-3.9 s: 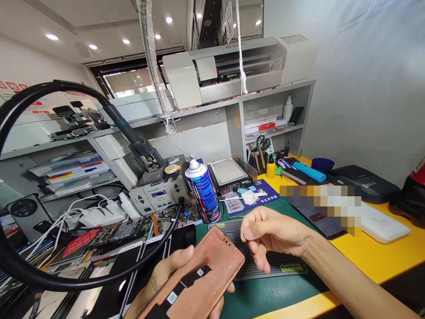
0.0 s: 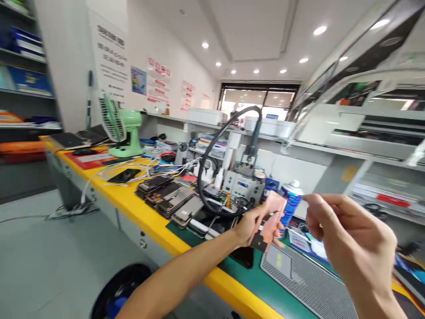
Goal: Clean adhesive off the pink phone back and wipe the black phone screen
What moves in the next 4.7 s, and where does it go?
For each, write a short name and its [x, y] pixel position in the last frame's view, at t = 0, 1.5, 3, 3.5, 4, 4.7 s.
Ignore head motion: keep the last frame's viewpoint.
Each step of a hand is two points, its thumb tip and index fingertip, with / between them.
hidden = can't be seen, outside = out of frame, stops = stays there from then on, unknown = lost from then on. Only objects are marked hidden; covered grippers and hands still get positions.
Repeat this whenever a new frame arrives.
black phone screen with pink back: [268, 222] [280, 223] [282, 224] [301, 219] [299, 228] [297, 234]
left hand: [276, 209]/[289, 219] [285, 239]/[285, 208] [282, 235]/[280, 206] [302, 229]/[300, 201] [296, 236]/[297, 209] [290, 240]/[298, 217]
right hand: [304, 200]/[302, 205] [321, 231]/[315, 240] [310, 237]/[312, 237] [327, 236]/[331, 236] [326, 246]/[324, 240] [322, 252]/[320, 254]

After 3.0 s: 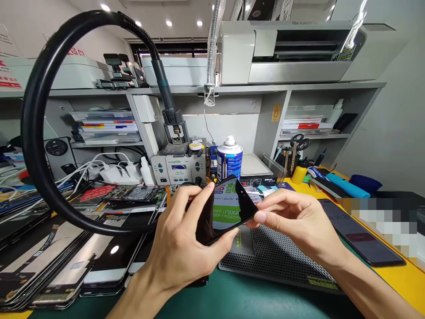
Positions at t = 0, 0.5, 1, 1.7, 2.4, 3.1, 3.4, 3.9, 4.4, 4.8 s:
black phone screen with pink back: [222, 211] [241, 194] [243, 205] [244, 213] [246, 217] [247, 220] [248, 221] [249, 219] [247, 216] [249, 215]
left hand: [226, 226]/[213, 186] [246, 208]/[234, 168] [243, 216]/[235, 180] [239, 224]/[239, 189] [239, 228]/[243, 192] [239, 229]/[246, 195] [238, 229]/[246, 194] [239, 227]/[246, 193] [236, 221]/[242, 192] [240, 218]/[242, 193]
right hand: [257, 216]/[259, 212] [275, 203]/[279, 199] [277, 215]/[273, 206] [274, 221]/[272, 225] [279, 230]/[285, 235] [286, 237]/[290, 243] [287, 237]/[292, 242] [292, 241]/[296, 239] [296, 243]/[301, 238] [292, 236]/[303, 236]

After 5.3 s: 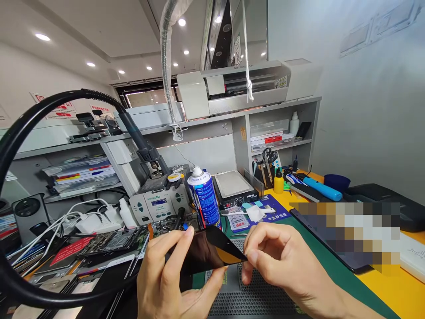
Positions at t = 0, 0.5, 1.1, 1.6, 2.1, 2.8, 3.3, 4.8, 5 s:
black phone screen with pink back: [208, 251] [207, 251] [212, 252] [216, 254] [212, 247] [212, 249] [214, 250] [214, 254] [214, 255]
left hand: [208, 251]/[191, 235] [209, 251]/[191, 231] [209, 261]/[201, 229] [210, 266]/[205, 228] [212, 258]/[198, 225] [216, 255]/[194, 230] [216, 253]/[194, 233] [214, 268]/[206, 225] [215, 270]/[208, 224]
right hand: [243, 256]/[253, 264] [243, 250]/[251, 263] [247, 262]/[251, 271] [251, 268]/[257, 273] [241, 252]/[248, 255] [243, 240]/[250, 250] [248, 238]/[251, 248] [247, 265]/[252, 270] [245, 263]/[252, 269]

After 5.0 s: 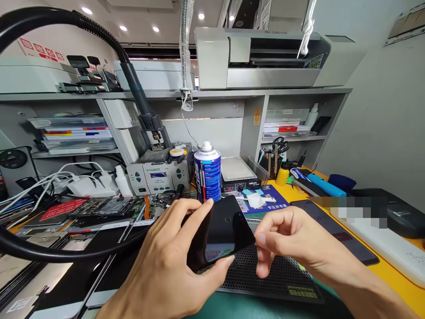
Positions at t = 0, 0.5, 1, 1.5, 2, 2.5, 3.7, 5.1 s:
black phone screen with pink back: [219, 233] [220, 240] [226, 244] [223, 238] [220, 235] [220, 236] [228, 242] [226, 239]
left hand: [218, 248]/[216, 202] [230, 261]/[226, 230] [239, 264]/[237, 254] [238, 257]/[231, 247] [231, 254]/[228, 225] [233, 256]/[228, 231] [243, 260]/[233, 262] [243, 253]/[231, 256]
right hand: [255, 244]/[262, 252] [256, 236]/[265, 248] [257, 233]/[265, 246] [259, 232]/[263, 249] [260, 236]/[262, 254] [260, 240]/[266, 250] [270, 234]/[264, 230] [259, 227]/[260, 242]

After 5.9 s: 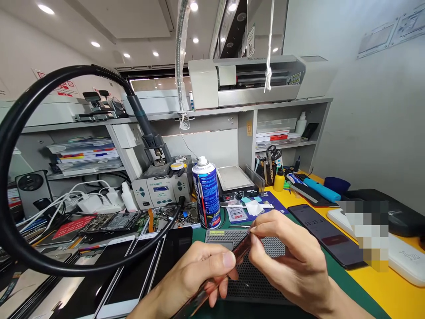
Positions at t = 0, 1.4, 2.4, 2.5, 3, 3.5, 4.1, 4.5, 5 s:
black phone screen with pink back: [222, 269] [235, 233] [225, 239] [224, 240] [226, 243] [227, 244] [228, 242] [231, 246] [229, 250]
left hand: [233, 253]/[240, 283] [255, 265]/[248, 210] [228, 256]/[225, 206] [228, 255]/[226, 205] [229, 257]/[229, 209] [233, 265]/[232, 212] [231, 254]/[233, 209] [232, 249]/[232, 214] [232, 246]/[218, 219]
right hand: [256, 235]/[253, 243] [277, 240]/[272, 240] [251, 251]/[256, 267] [250, 251]/[256, 264] [252, 255]/[258, 268] [260, 269]/[265, 266] [264, 276]/[264, 263] [257, 287]/[269, 271] [250, 271]/[265, 275]

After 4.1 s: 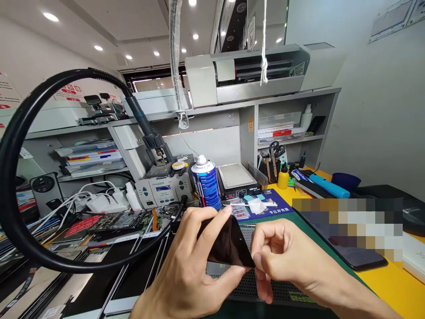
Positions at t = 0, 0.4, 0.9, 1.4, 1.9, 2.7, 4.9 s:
black phone screen with pink back: [226, 243] [227, 248] [224, 252] [218, 249] [214, 249] [214, 237] hidden
left hand: [230, 255]/[230, 210] [231, 250]/[226, 216] [230, 246]/[209, 222] [230, 243]/[200, 220] [234, 246]/[203, 216] [232, 247]/[203, 203] unknown
right hand: [262, 278]/[263, 265] [254, 290]/[267, 275] [247, 273]/[262, 278] [249, 256]/[257, 274] [251, 256]/[256, 269] [255, 221]/[249, 236] unknown

